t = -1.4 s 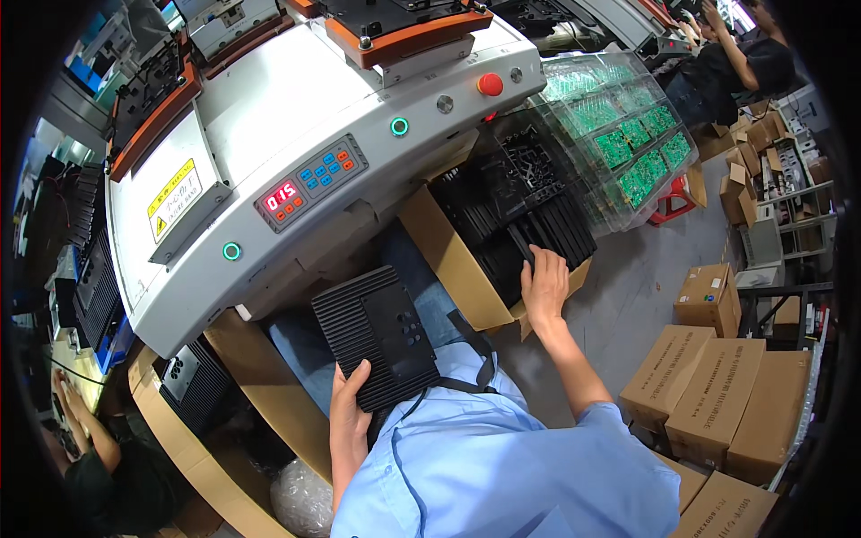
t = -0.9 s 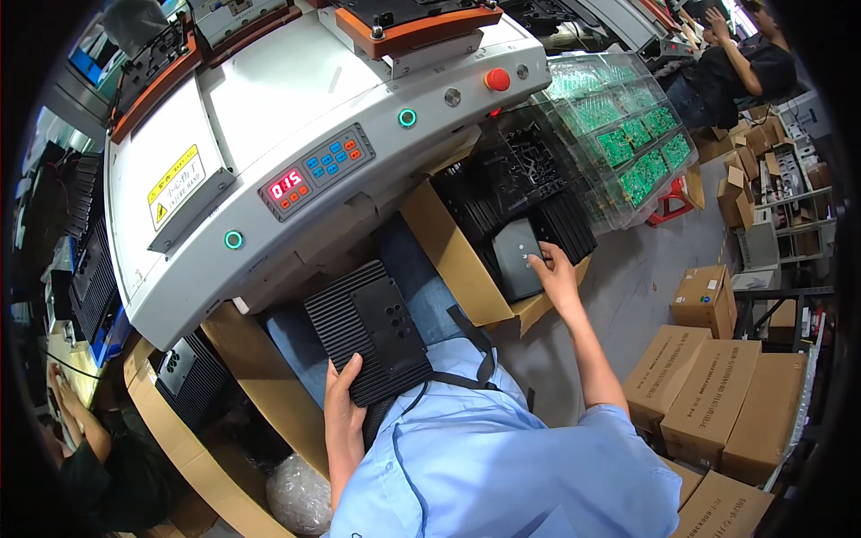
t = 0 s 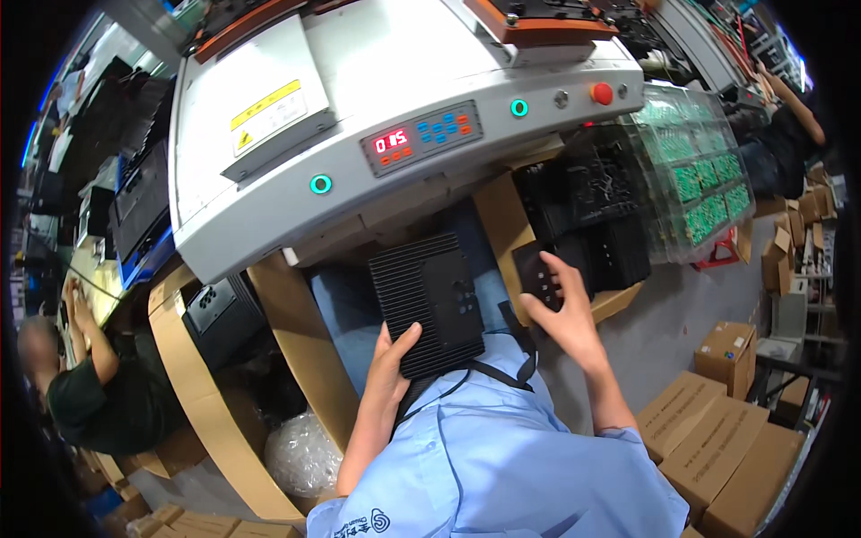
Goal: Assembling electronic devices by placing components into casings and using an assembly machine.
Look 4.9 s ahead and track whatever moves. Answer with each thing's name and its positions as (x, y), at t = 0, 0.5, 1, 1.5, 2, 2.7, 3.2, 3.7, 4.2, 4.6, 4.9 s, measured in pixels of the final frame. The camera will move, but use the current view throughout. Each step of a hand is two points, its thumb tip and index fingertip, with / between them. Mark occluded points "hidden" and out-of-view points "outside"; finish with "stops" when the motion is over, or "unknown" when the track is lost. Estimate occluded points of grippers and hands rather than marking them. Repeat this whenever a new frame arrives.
black ribbed device casing: (426, 304) (415, 302) (408, 307) (410, 309) (411, 307) (411, 308) (403, 307) (395, 300) (405, 303) (414, 305) (416, 307)
small black cover plate with holes: (537, 277) (485, 273) (575, 268) (574, 288) (574, 288) (574, 288) (574, 288) (574, 288) (574, 288) (569, 271) (570, 268)
small black button insert: hidden hidden hidden hidden (614, 176) (521, 227) (433, 270) (430, 270) (444, 279) stops
left hand: (416, 327)/(411, 306) (408, 323)/(404, 302) (394, 328)/(391, 304) (399, 331)/(394, 307) (399, 330)/(395, 306) (399, 329)/(395, 307) (407, 332)/(395, 305) (420, 335)/(393, 306) (420, 345)/(397, 310) (415, 336)/(401, 304) (417, 334)/(403, 307)
right hand: (529, 299)/(548, 255) (480, 286)/(498, 234) (567, 290)/(587, 267) (589, 204)/(582, 188) (614, 178)/(611, 170) (536, 236)/(525, 216) (450, 278)/(453, 265) (446, 278)/(450, 271) (445, 283)/(445, 276) (558, 286)/(586, 251) (560, 296)/(585, 259)

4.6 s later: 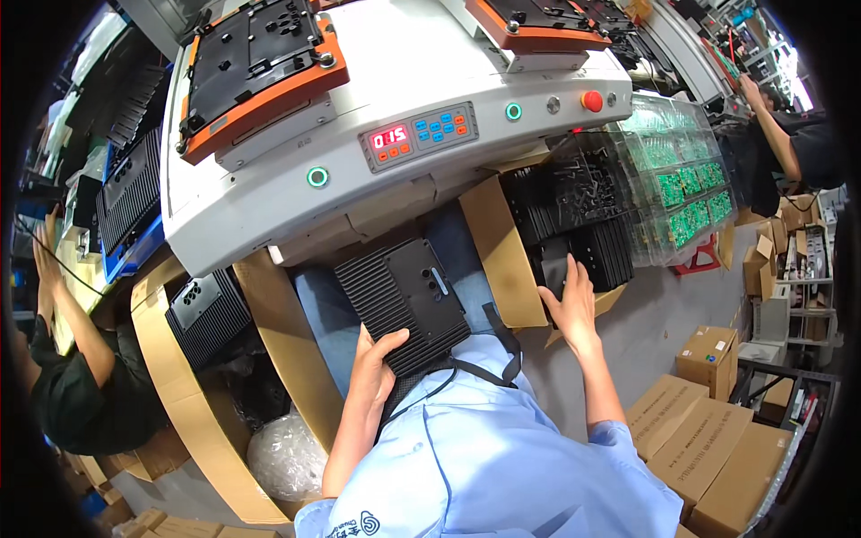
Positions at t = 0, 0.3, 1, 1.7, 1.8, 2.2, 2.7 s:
black ribbed device casing: (402, 304) (404, 306) (384, 295) (379, 298) (388, 306) (379, 329) (370, 313)
small black cover plate with holes: (556, 273) (556, 270) (403, 271) (390, 277) (391, 289) (390, 350) hidden
left hand: (404, 335)/(389, 303) (406, 332)/(391, 306) (403, 329)/(384, 298) (397, 327)/(382, 301) (387, 329)/(379, 304) (329, 313)/(371, 303) (361, 338)/(347, 295)
right hand: (544, 288)/(572, 254) (546, 298)/(571, 262) (413, 299)/(403, 261) (408, 305)/(401, 262) (411, 316)/(399, 269) (439, 328)/(406, 314) (411, 279)/(427, 285)

